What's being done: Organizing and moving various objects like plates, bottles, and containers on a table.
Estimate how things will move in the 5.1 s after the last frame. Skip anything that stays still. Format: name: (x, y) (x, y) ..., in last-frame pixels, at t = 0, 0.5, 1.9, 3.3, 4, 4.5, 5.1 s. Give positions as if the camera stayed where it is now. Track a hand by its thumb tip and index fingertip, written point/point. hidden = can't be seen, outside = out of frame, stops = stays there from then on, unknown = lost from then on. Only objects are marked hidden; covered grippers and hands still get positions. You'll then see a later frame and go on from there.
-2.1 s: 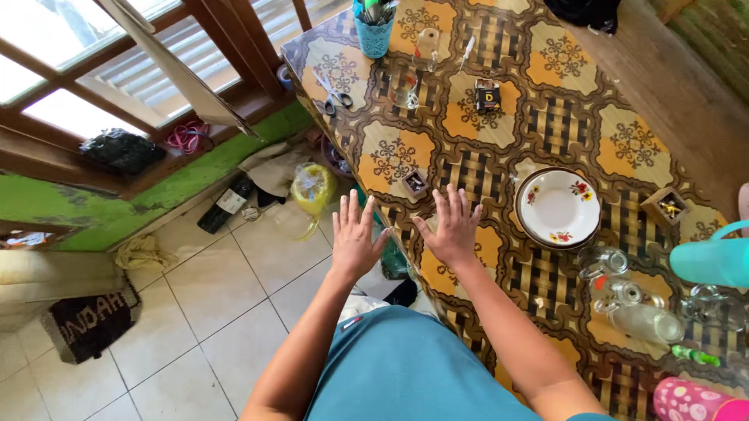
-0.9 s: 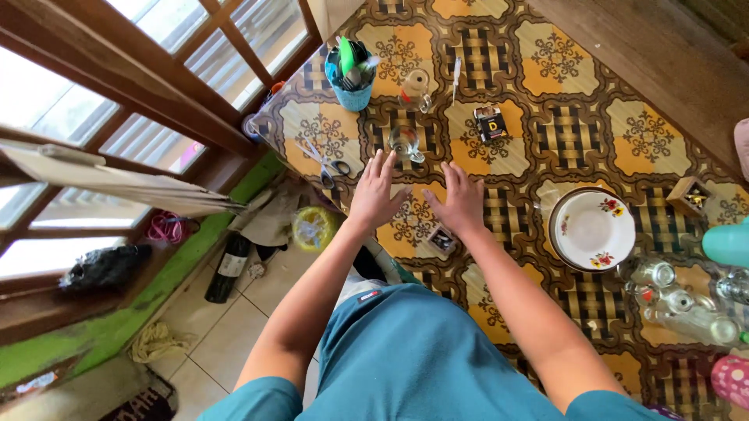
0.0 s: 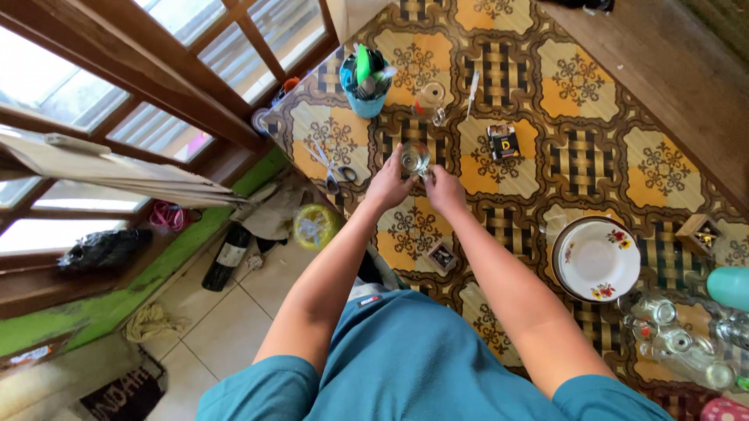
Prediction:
clear glass mug with red sticker: (413, 160) (436, 181) (527, 222) stops
clear glass mug with red sticker: (429, 101) (429, 101) (429, 101) (429, 101) (414, 89) (427, 132) (541, 212)
left hand: (414, 180)/(395, 142) (432, 201)/(417, 164) (499, 243)/(503, 201) (397, 149)/(386, 119) (393, 148)/(383, 117) (415, 159)/(409, 124) (493, 229)/(515, 186)
right hand: (424, 177)/(430, 169) (445, 196)/(448, 195) (516, 246)/(522, 237) (415, 142)/(427, 137) (417, 122)/(421, 126) (425, 163)/(426, 166) (526, 237)/(529, 235)

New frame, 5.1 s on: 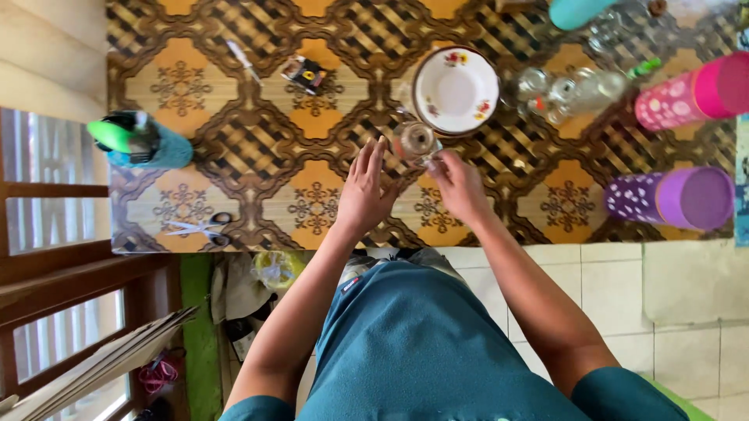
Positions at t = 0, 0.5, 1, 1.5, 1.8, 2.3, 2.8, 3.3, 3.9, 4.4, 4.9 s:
clear glass mug with red sticker: (415, 143) (490, 156) (475, 160) (473, 168) (468, 164) stops
small square wooden box: (349, 212) (349, 212) (349, 212) (349, 212) (337, 213) (321, 215) (324, 203) (367, 198) (490, 207) (530, 190) (530, 187)
left hand: (398, 186)/(380, 138) (462, 200)/(461, 152) (465, 204)/(459, 160) (407, 218)/(390, 179) (353, 220)/(329, 187) (315, 229)/(292, 196) (329, 225)/(313, 191) (368, 216)/(361, 181) (472, 228)/(475, 191) (502, 220)/(512, 181) (496, 214)/(505, 175)
right hand: (430, 166)/(432, 159) (498, 176)/(499, 177) (487, 179)/(487, 178) (472, 185)/(478, 183) (394, 201)/(400, 191) (337, 231)/(334, 193) (331, 219)/(330, 191) (369, 215)/(376, 189) (484, 218)/(505, 203) (524, 201)/(548, 189) (525, 191)/(555, 177)

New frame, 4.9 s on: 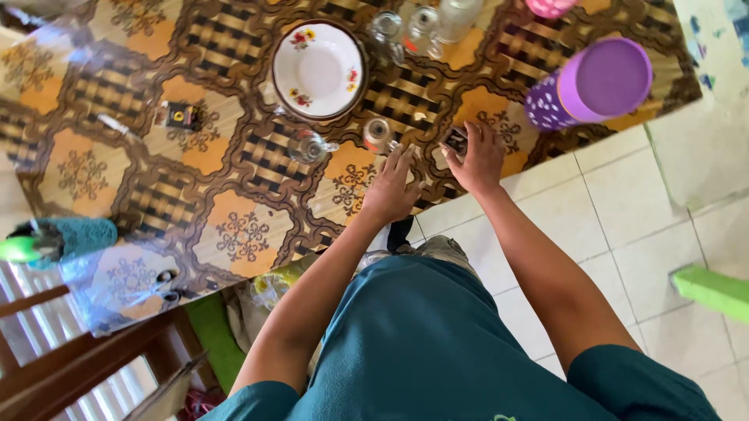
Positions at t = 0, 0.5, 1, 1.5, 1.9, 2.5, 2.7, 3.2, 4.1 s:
small square wooden box: (455, 141) (457, 177) stops
blue cutlery holder with utensils: (70, 239) (70, 239) (70, 239) (70, 239) (70, 239) (117, 289) (120, 286) (152, 246) (267, 131)
left hand: (419, 187)/(409, 146) (365, 196)/(339, 157) (273, 234)/(235, 215) (175, 300)/(132, 300) (119, 328)/(70, 338) (118, 324)/(75, 320) (117, 321)/(82, 313) (144, 281)/(110, 271) (239, 185)/(195, 144)
right hand: (449, 149)/(469, 121) (369, 139)/(382, 106) (281, 193)/(282, 159) (201, 266)/(187, 237) (146, 311)/(121, 275) (124, 311)/(109, 277) (128, 308)/(115, 277) (154, 275)/(140, 242) (264, 178)/(266, 133)

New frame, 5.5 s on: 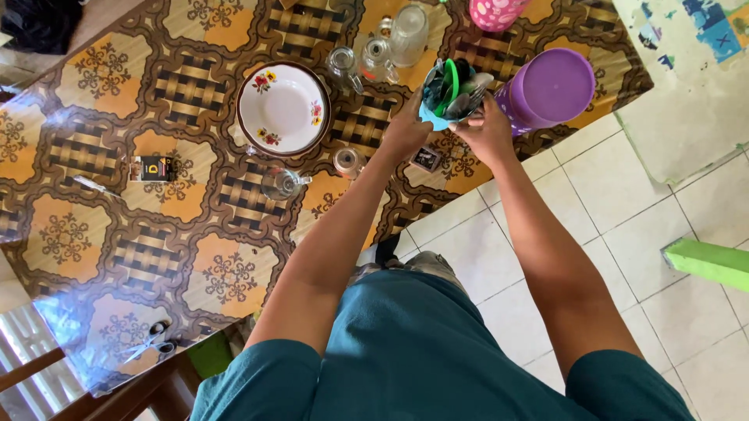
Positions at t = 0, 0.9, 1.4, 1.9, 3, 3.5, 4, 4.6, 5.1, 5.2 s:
clear glass mug with red sticker: (348, 163) (348, 163) (348, 163) (348, 163) (335, 177) (334, 179) (314, 225) (302, 246) (246, 291) (233, 306)
blue cutlery holder with utensils: (451, 96) (436, 119) stops
left hand: (428, 126)/(420, 81) (360, 210)/(355, 178) (277, 249)/(263, 231) (272, 250)/(255, 233) (291, 239)/(272, 222) (298, 241)/(281, 224) (322, 237)/(301, 220) (321, 250)/(284, 228) (274, 288)/(227, 278) (260, 305)/(215, 301)
right hand: (448, 126)/(468, 92) (402, 178)/(417, 155) (333, 209)/(335, 172) (332, 199)/(332, 170) (344, 189)/(336, 150) (341, 188)/(334, 155) (336, 216)/(332, 203) (338, 246)/(321, 216) (292, 285)/(268, 260) (279, 294)/(256, 271)

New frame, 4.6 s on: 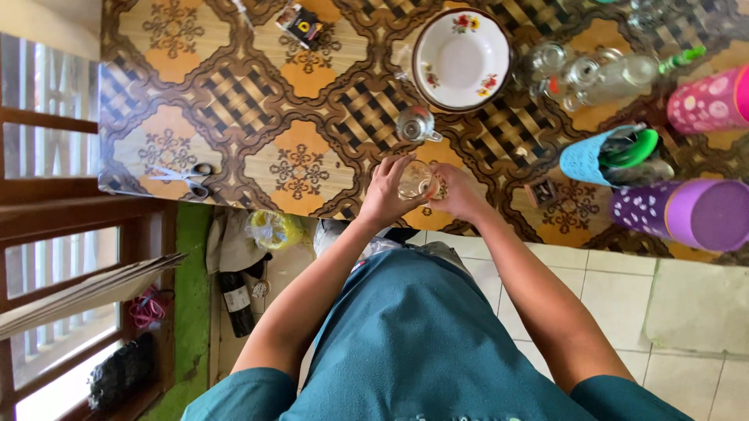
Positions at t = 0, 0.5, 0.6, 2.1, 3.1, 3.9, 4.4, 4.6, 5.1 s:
clear glass mug with red sticker: (419, 181) (344, 184) (316, 189) (113, 204) stops
black-handled scissors: (187, 178) (187, 178) (187, 178) (187, 178) (252, 247) (265, 271) (261, 327) (249, 340) (180, 344)
left hand: (427, 196)/(411, 154) (364, 198)/(330, 159) (337, 203)/(300, 171) (191, 236)/(173, 232) (265, 235)/(272, 236) (277, 266)/(282, 259) (270, 318)/(274, 310) (257, 332)/(261, 322) (186, 347)/(188, 334)
right hand: (427, 203)/(433, 167) (368, 206)/(363, 169) (347, 205)/(342, 171) (233, 239)/(238, 208) (272, 256)/(267, 231) (282, 272)/(281, 262) (275, 333)/(273, 320) (263, 345)/(259, 333) (193, 348)/(193, 336)

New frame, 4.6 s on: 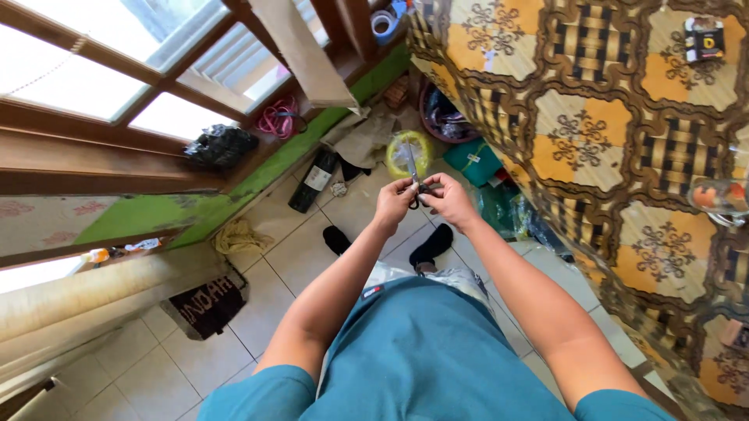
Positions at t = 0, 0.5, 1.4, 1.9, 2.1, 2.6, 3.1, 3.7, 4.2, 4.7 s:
black-handled scissors: (415, 184) (344, 136) (329, 74) (324, 69) (325, 68) (328, 92) (328, 92) hidden hidden hidden
left hand: (417, 184)/(419, 181) (346, 143)/(348, 137) (301, 88)/(298, 85) (298, 84)/(295, 81) (297, 87)/(294, 83) (300, 105)/(296, 101) (310, 152)/(305, 145) (347, 200)/(343, 189) (402, 209)/(397, 192) (486, 195)/(483, 178)
right hand: (420, 197)/(424, 186) (348, 149)/(353, 142) (324, 81)/(333, 79) (320, 70)/(327, 68) (320, 74)/(330, 70) (318, 102)/(325, 107) (334, 154)/(337, 160) (373, 204)/(375, 212) (424, 214)/(423, 219) (519, 215)/(517, 215)

